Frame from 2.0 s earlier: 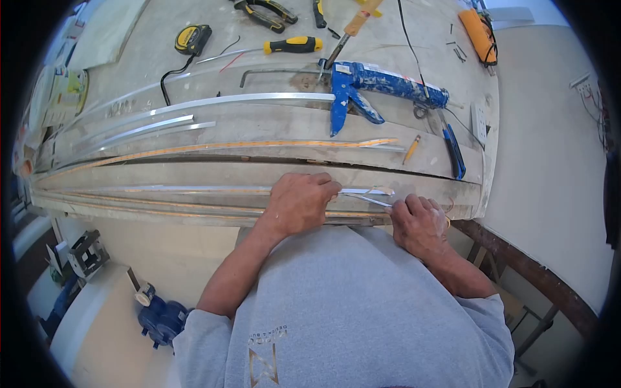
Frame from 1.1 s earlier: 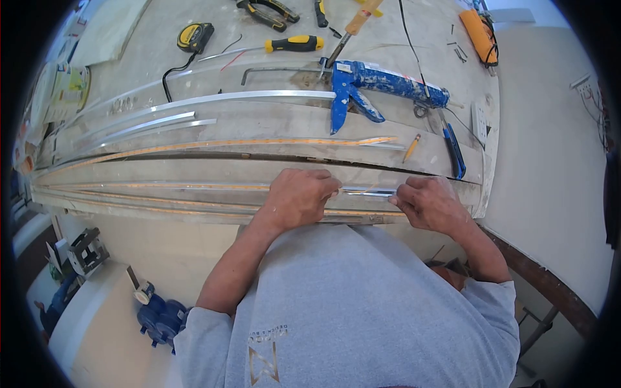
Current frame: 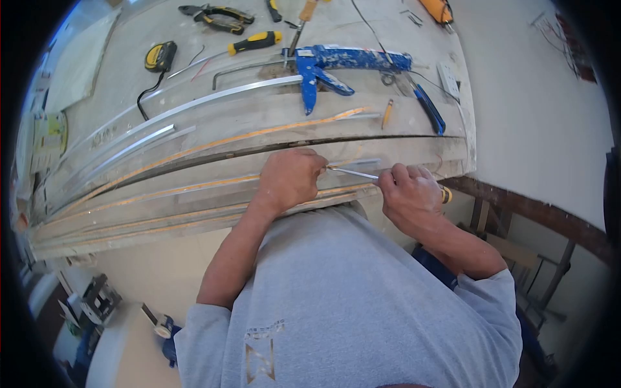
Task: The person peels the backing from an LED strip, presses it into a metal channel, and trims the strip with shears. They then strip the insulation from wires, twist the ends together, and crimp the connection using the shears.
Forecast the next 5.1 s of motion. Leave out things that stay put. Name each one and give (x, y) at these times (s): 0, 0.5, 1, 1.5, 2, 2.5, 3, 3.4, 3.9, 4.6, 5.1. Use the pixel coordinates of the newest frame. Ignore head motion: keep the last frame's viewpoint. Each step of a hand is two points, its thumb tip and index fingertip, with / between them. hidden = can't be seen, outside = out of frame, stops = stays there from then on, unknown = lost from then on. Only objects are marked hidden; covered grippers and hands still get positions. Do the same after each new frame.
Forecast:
screwdriver with yellow and black striped handle: (386, 180) (378, 192) (393, 188) (394, 176) (391, 170) (395, 178) (387, 169) (389, 160) (389, 176) (386, 184) (382, 187)
right hand: (388, 189)/(390, 182) (375, 193)/(385, 190) (389, 189)/(401, 190) (391, 176)/(402, 176) (382, 173)/(394, 172) (391, 180)/(403, 179) (385, 171)/(400, 170) (395, 166)/(398, 165) (384, 182)/(393, 179) (381, 187)/(391, 187) (380, 188)/(385, 181)

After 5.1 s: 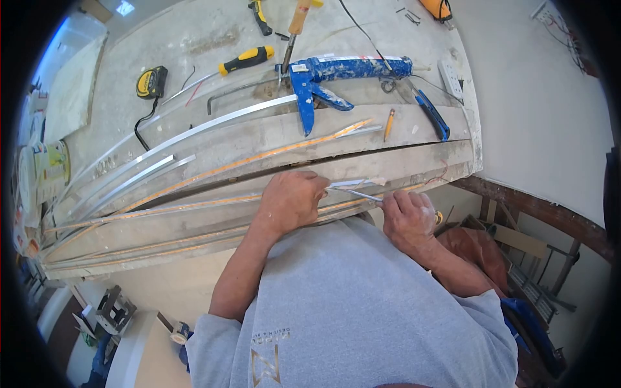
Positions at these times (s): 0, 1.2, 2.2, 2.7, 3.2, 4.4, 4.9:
screwdriver with yellow and black striped handle: (386, 203) (393, 181) (387, 194) (403, 201) (363, 178) (405, 194) (391, 192)
right hand: (384, 203)/(389, 197) (386, 189)/(397, 186) (389, 194)/(393, 190) (393, 209)/(400, 196) (353, 183)/(347, 173) (406, 198)/(408, 192) (380, 197)/(391, 192)

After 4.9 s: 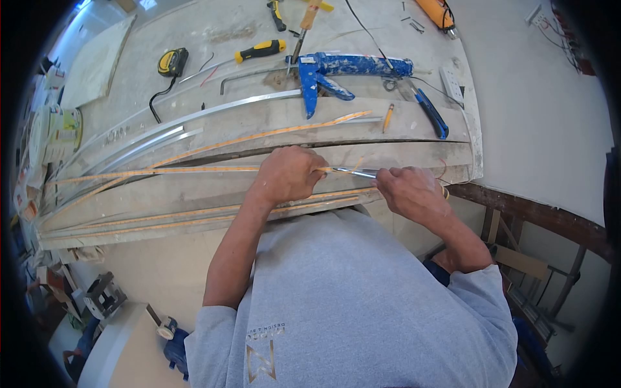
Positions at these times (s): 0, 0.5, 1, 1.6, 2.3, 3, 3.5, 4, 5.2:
screwdriver with yellow and black striped handle: (388, 178) (386, 180) (382, 176) (382, 174) (384, 169) (379, 166) (381, 168) stops
left hand: (318, 173)/(322, 166) (317, 174)/(322, 167) (317, 174)/(321, 167) (316, 174)/(321, 167) (313, 168)/(319, 160) (332, 169)/(341, 166) (328, 177)/(337, 174) stops
right hand: (377, 182)/(388, 180) (385, 184)/(389, 181) (376, 179)/(384, 178) (377, 178)/(388, 177) (374, 171)/(386, 172) (369, 169)/(382, 169) (369, 171)/(382, 170) (375, 177)/(381, 176) (376, 179)/(379, 178)

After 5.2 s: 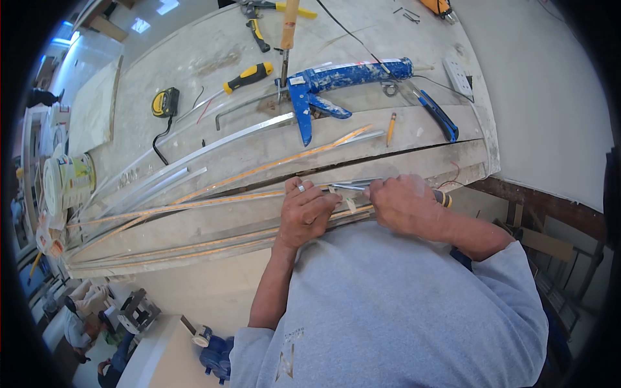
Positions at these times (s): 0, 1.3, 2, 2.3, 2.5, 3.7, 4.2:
screwdriver with yellow and black striped handle: (386, 191) (390, 182) (386, 181) (393, 180) (390, 179) (384, 187) (383, 194)
left hand: (334, 201)/(338, 199) (332, 205)/(335, 200) (328, 198)/(329, 189) (335, 191)/(338, 184) (329, 181)/(327, 175) stops
right hand: (381, 199)/(385, 196) (384, 195)/(388, 191) (371, 188)/(385, 185) (373, 188)/(385, 188) (372, 185)/(384, 186) (379, 189)/(387, 192) (376, 192)/(387, 199)

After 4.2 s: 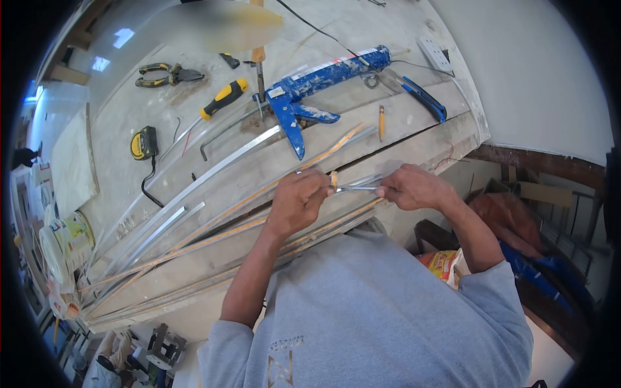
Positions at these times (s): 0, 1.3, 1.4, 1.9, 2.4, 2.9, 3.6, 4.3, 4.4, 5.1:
long metal channel with orange LED strip: (227, 234) (231, 234) (232, 233) (231, 233) (234, 248) (217, 273) (191, 283) (197, 270) stops
screwdriver with yellow and black striped handle: (384, 188) (391, 136) stops
left hand: (327, 187)/(329, 184) (313, 208)/(309, 199) (313, 208)/(309, 198) (312, 207)/(309, 198) (339, 210)/(332, 202) (341, 218)/(336, 219) (333, 209)/(327, 220) (316, 212)/(320, 205) (316, 211)/(320, 204) (315, 212)/(318, 211)
right hand: (379, 189)/(389, 192) (343, 182)/(360, 177) (346, 182)/(361, 179) (352, 184)/(366, 180) (375, 200)/(375, 184) (375, 220)/(383, 206) (363, 218)/(373, 212) (352, 216)/(357, 208) (350, 219)/(354, 210) (349, 212)/(348, 210)

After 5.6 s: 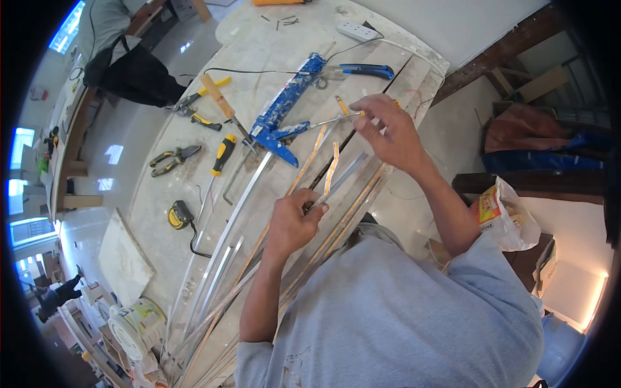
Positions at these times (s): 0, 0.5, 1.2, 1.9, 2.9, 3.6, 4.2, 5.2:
long metal channel with orange LED strip: (244, 279) (240, 292) (252, 307) (231, 300) (238, 289) (233, 297) (231, 301) (233, 296)
left hand: (322, 207)/(317, 203) (304, 229)/(300, 219) (304, 247)/(298, 241) (294, 240)/(286, 233) (294, 233)/(288, 229) (295, 234)/(300, 229) (292, 238)/(300, 237) (292, 244)/(291, 237)
right hand: (350, 125)/(354, 111) (388, 179)/(387, 162) (428, 240)/(410, 225) (326, 219)/(336, 197) (315, 207)/(308, 200) (315, 212)/(314, 202) (312, 216)/(309, 207) (314, 235)/(311, 224)

